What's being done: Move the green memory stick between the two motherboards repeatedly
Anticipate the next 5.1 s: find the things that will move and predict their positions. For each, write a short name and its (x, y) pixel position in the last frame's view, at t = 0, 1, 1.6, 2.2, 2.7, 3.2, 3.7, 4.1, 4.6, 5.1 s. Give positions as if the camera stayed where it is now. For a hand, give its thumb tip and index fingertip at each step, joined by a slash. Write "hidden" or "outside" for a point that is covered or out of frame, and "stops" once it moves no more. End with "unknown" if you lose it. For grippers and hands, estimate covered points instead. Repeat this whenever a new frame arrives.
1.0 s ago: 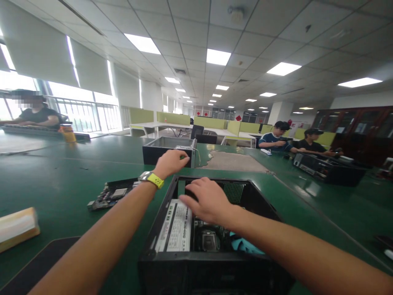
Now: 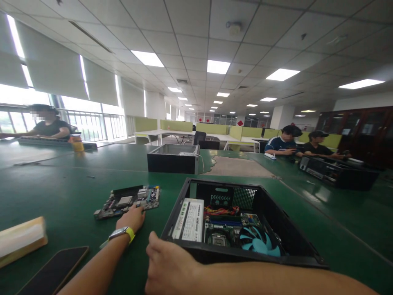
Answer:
black computer case with teal fan: (233, 232) (268, 201) (279, 191) (280, 186) stops
bare motherboard: (129, 202) (131, 202) (131, 201) (132, 200) (145, 200) (188, 218) (212, 237) (214, 242) (211, 239) (211, 240)
green memory stick: (128, 191) (128, 191) (128, 191) (128, 191) (128, 191) (128, 191) (128, 191) (212, 215) (209, 213) (208, 214)
left hand: (145, 211)/(145, 212) (143, 205)/(140, 205) (143, 204)/(141, 203) (142, 203)/(141, 202) (153, 205)/(152, 202) (199, 233)/(200, 225) (232, 267)/(233, 259) (216, 231)/(213, 225) (197, 220)/(198, 216) (195, 219)/(196, 212)
right hand: (151, 292)/(159, 283) (220, 209)/(224, 209) (245, 201)/(247, 202) (259, 197)/(261, 199) (243, 204)/(245, 203) (211, 203)/(211, 197) (212, 214)/(213, 206) (221, 217)/(221, 207) stops

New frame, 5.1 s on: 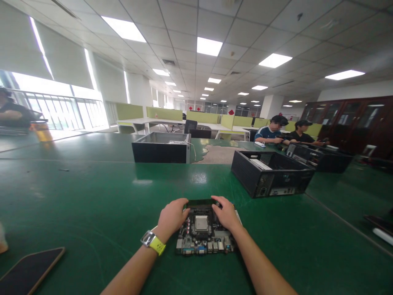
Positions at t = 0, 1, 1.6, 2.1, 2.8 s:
bare motherboard: (204, 229) (205, 229) (204, 226) (205, 227) (145, 192)
left hand: (188, 209)/(188, 202) (188, 209)/(187, 203) (226, 248)/(219, 239) (229, 250)/(226, 240) (158, 198)/(158, 196)
right hand: (215, 205)/(211, 197) (213, 208)/(210, 197) (214, 204)/(214, 194) (217, 200)/(217, 192) (254, 173)/(259, 165)

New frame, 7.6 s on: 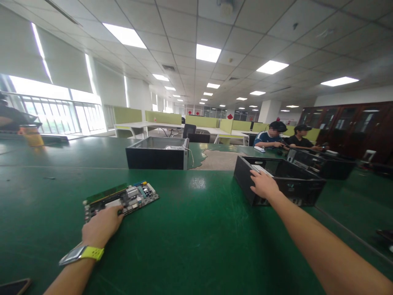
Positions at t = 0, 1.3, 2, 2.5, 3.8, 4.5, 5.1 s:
bare motherboard: (122, 203) (201, 246) (211, 266) (212, 266) (213, 266) (213, 264) (210, 254)
green memory stick: (107, 193) (107, 193) (206, 224) (207, 225) (206, 224) (136, 188) (136, 188)
left hand: (125, 213)/(125, 210) (194, 277)/(199, 262) (190, 239)/(191, 224) (193, 239)/(194, 222) (194, 239)/(192, 224) outside/(232, 281) (233, 292)/(225, 273)
right hand: (253, 186)/(252, 179) (221, 222)/(221, 209) (225, 231)/(223, 218) (225, 231)/(221, 219) (222, 234)/(221, 217) (225, 226)/(227, 211) (253, 178)/(262, 173)

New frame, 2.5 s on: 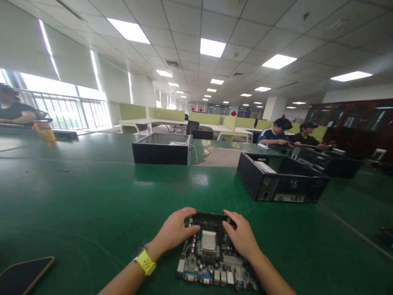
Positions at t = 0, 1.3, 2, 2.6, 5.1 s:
black computer case with teal fan: (281, 177) (281, 177) (281, 177) (281, 176) (219, 245)
bare motherboard: (215, 252) (216, 251) (216, 250) (213, 241) (142, 194)
green memory stick: (209, 216) (209, 216) (143, 180) stops
left hand: (197, 228)/(198, 213) (197, 228)/(196, 215) (237, 284)/(233, 266) (234, 276)/(227, 259) (212, 204)/(214, 203)
right hand: (227, 222)/(224, 212) (224, 225)/(223, 209) (227, 218)/(229, 204) (256, 174)/(265, 169) unknown

